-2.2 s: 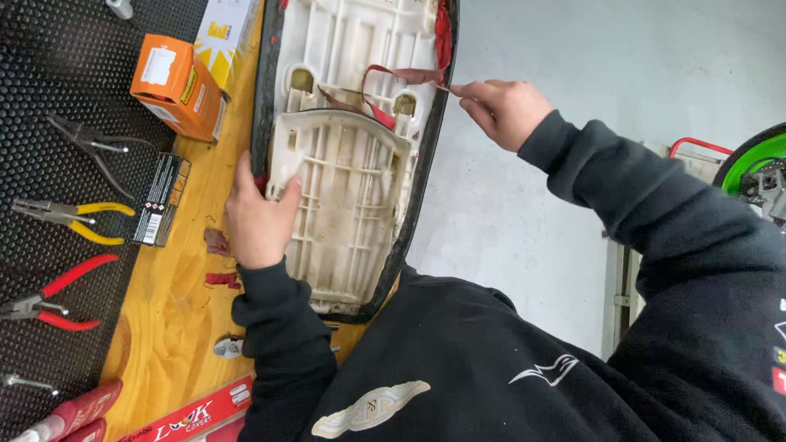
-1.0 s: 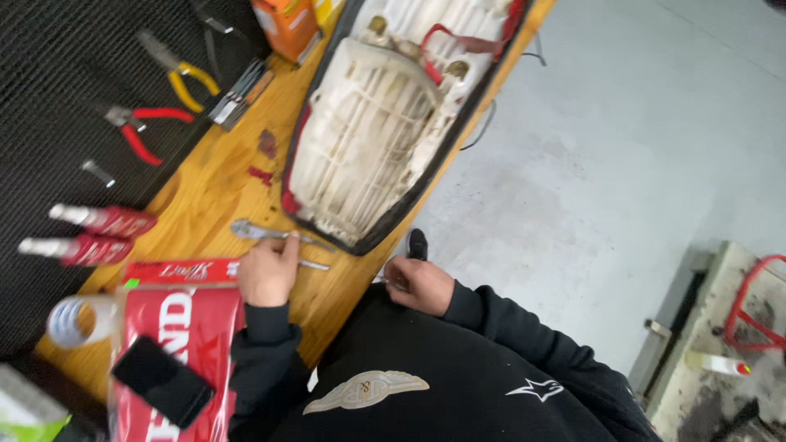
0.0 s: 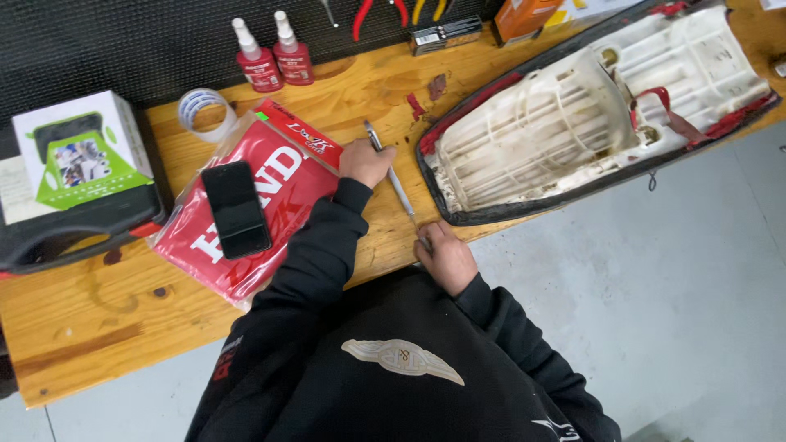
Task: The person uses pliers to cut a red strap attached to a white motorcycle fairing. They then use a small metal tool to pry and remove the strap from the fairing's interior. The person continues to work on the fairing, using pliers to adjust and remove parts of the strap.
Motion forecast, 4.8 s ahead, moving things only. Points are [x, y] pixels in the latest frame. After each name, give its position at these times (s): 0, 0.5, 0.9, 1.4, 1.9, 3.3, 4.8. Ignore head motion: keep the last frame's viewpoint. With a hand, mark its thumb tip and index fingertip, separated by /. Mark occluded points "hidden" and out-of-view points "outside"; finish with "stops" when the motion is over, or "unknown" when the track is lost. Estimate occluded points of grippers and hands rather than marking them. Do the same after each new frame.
motorcycle seat with white plastic base: [596, 113] [596, 113] [596, 113] [596, 113] [596, 113] [609, 102] [611, 90]
silver slip-joint pliers: [386, 162] [400, 169] [519, 232] [586, 252] [684, 245] [687, 144] [606, 173]
small clear-handled screwdriver: [421, 235] [409, 219] [399, 206] stops
left hand: [389, 150]/[380, 161] [395, 171]/[394, 186] [514, 244]/[510, 236] [580, 247]/[577, 265] [615, 254]/[606, 237] [561, 71]/[556, 70] [598, 175]/[593, 196]
right hand: [417, 246]/[422, 238] [400, 235]/[412, 203] [449, 269]/[491, 239] [574, 277]/[653, 281] [769, 271]/[702, 277] [598, 200]/[611, 193] [621, 270]/[664, 233]

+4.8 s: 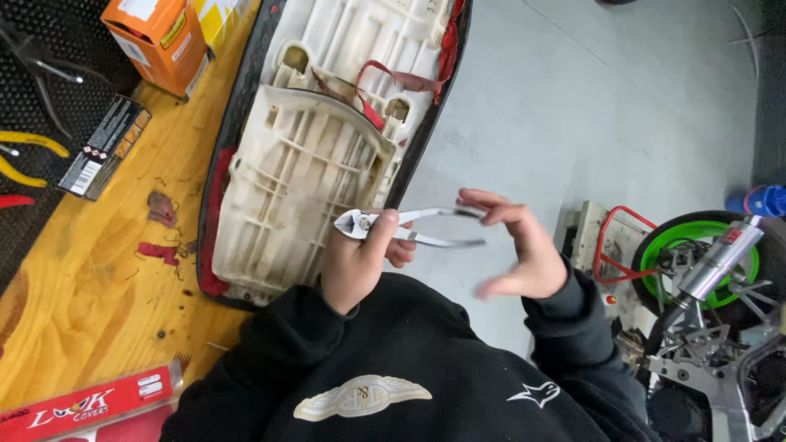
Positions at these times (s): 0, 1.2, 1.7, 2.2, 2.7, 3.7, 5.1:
motorcycle seat with white plastic base: [334, 117] [337, 123] [349, 122] [355, 122] [358, 122] [344, 125] [349, 125]
silver slip-joint pliers: [399, 226] [492, 96] [491, 118] [494, 127] [496, 130] [477, 132] [487, 133]
left hand: [395, 215]/[408, 229] [285, 153]/[252, 142] [282, 155]/[266, 135] [283, 154]/[273, 135] [290, 157]/[278, 136] [274, 150]/[265, 134] [283, 149]/[272, 133]
right hand: [480, 302]/[485, 227] [531, 87]/[540, 86] [533, 120]/[540, 117] [534, 137]/[543, 131] [528, 143]/[541, 132] [498, 154]/[513, 148] [512, 162]/[526, 157]

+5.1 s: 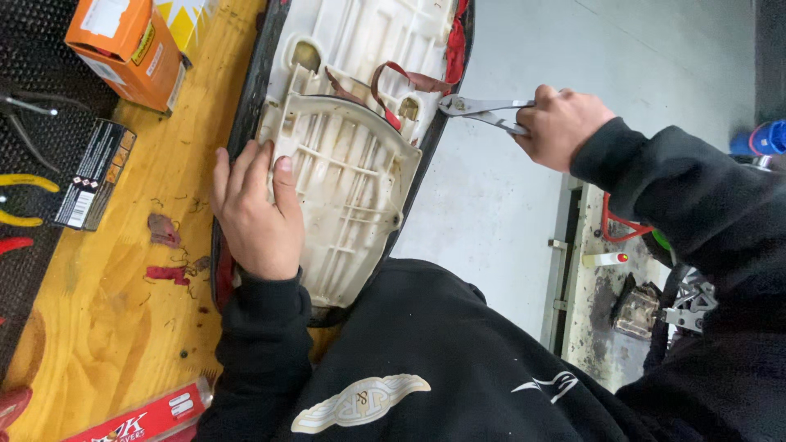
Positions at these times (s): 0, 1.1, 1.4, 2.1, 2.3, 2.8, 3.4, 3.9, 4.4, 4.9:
motorcycle seat with white plastic base: [346, 123] [351, 124] [323, 116] stops
silver slip-joint pliers: [489, 110] [493, 112] [501, 100] [408, 191] [400, 204] [408, 207] [475, 202] [480, 210] [473, 203] [423, 127]
torn red strap: [398, 68] [398, 68] [398, 68] [398, 68] [398, 68] [398, 68] [398, 68] [417, 67] [412, 63] [430, 69]
left hand: [283, 159]/[269, 142] [279, 162]/[273, 147] [238, 155]/[233, 148] [372, 205]/[353, 183] [360, 209]/[348, 190] [302, 205]/[302, 197] [161, 216]/[136, 224] [441, 79]/[419, 58] [422, 60]/[407, 71] [454, 61]/[440, 55]
right hand: [517, 138]/[532, 131] [517, 140]/[532, 136] [514, 137]/[520, 134] [437, 217]/[452, 221] [425, 228]/[444, 227] [428, 225]/[426, 222] [486, 222]/[479, 231] [491, 233]/[479, 233] [484, 224]/[474, 226] [424, 149]/[429, 137]

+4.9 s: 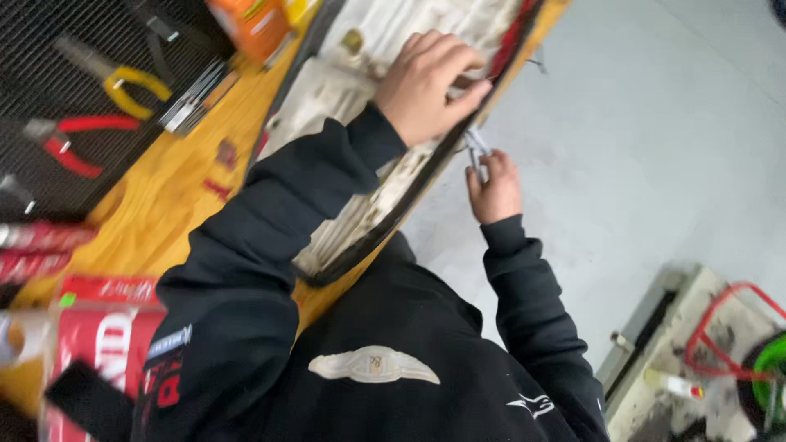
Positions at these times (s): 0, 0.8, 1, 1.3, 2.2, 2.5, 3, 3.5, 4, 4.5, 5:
motorcycle seat with white plastic base: [375, 98] [375, 98] [375, 98] [375, 98] [368, 105] [367, 118] stops
silver slip-joint pliers: [476, 150] [458, 163] [453, 167] [446, 173] [446, 173] [446, 173] hidden hidden hidden hidden hidden
small clear-handled screwdriver: hidden [290, 300] [290, 299] [411, 266] [466, 220] [513, 208] [505, 128] [491, 135] [499, 150] [495, 154] [485, 154]
torn red strap: [462, 83] [419, 74] stops
left hand: [486, 82]/[474, 74] [289, 310]/[282, 298] [297, 304]/[283, 303] [407, 266]/[397, 263] [382, 191]/[360, 201] [376, 203]/[352, 194] [268, 95]/[275, 83] [295, 129]/[280, 86] [286, 149]/[279, 90] [288, 142]/[280, 84] [284, 142]/[278, 87]
right hand: [471, 170]/[480, 161] [426, 155]/[433, 144] [428, 162]/[429, 150] [446, 211]/[426, 235] [472, 231]/[456, 229] [512, 212]/[509, 207] [536, 140]/[521, 135] [517, 143]/[503, 142] [515, 163]/[502, 153] [511, 179]/[500, 164] [490, 179]/[483, 164]

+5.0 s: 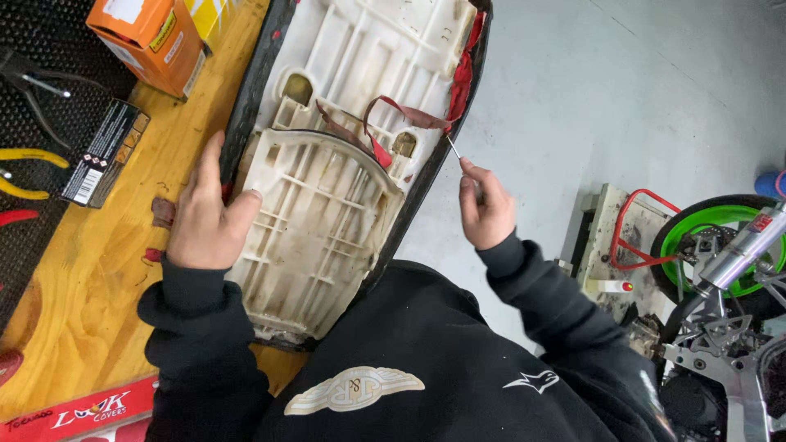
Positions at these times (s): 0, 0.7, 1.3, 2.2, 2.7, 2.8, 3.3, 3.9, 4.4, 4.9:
motorcycle seat with white plastic base: [336, 147] [336, 146] [339, 150] [336, 148] [333, 148] [333, 147] [334, 153] [329, 151] [351, 164] [351, 164]
small clear-handled screwdriver: [459, 156] [476, 140] [465, 135] [480, 130] [474, 123] [473, 123] [466, 127] [463, 122] [483, 133] [485, 121]
torn red strap: [393, 103] [393, 103] [393, 103] [393, 103] [393, 103] [393, 103] [393, 103] [393, 103] [426, 137] [411, 99]
left hand: [250, 198]/[220, 132] [250, 198]/[220, 134] [253, 199]/[221, 134] [246, 195]/[218, 136] [243, 191]/[215, 136] [242, 192]/[214, 135] [245, 198]/[217, 138] [245, 194]/[218, 134] [460, 156]/[450, 108] [434, 114]/[424, 117]
right hand: [470, 180]/[460, 167] [502, 155]/[487, 148] [475, 146]/[468, 140] [502, 139]/[494, 139] [513, 123]/[487, 122] [509, 124]/[488, 121] [485, 140]/[490, 142] [465, 137]/[467, 124] [497, 147]/[493, 137] [507, 131]/[496, 124]

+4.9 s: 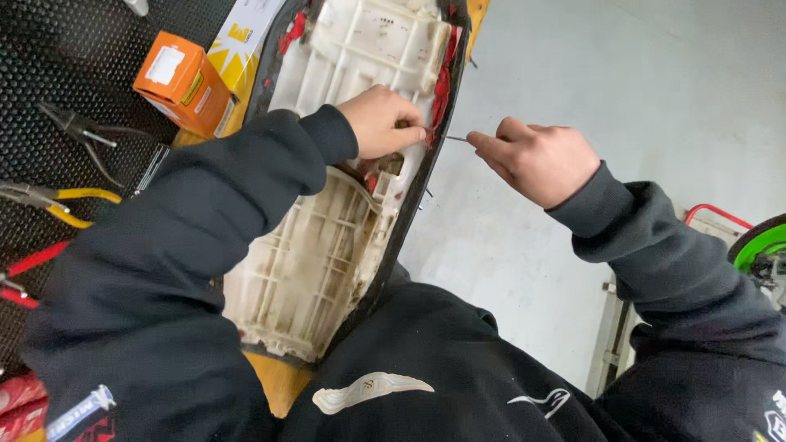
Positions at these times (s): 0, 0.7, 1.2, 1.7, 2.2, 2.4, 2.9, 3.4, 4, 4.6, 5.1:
small clear-handled screwdriver: [465, 140] [446, 140] [441, 147] [452, 150] [451, 151] [453, 150] [460, 126] [451, 120] [455, 127] stops
torn red strap: [403, 126] [378, 174] [382, 190] [383, 185] [386, 176] [386, 169] [394, 164] stops
left hand: [422, 138]/[415, 141] [429, 132]/[408, 145] [430, 140]/[413, 153] [437, 140]/[416, 149] [433, 135]/[422, 143] [432, 133]/[421, 143] [429, 122]/[406, 132] [433, 115]/[412, 126] [434, 118]/[410, 130] [434, 115]/[415, 131] [431, 123]/[408, 138]
right hand: [487, 148]/[477, 142] [480, 135]/[480, 144] [476, 150]/[473, 158] [482, 163]/[465, 151] [468, 170]/[459, 153] [473, 165]/[458, 152] [494, 132]/[476, 126] [483, 122]/[484, 127] [500, 139]/[469, 123] [476, 145]/[465, 126] [481, 127]/[489, 140]

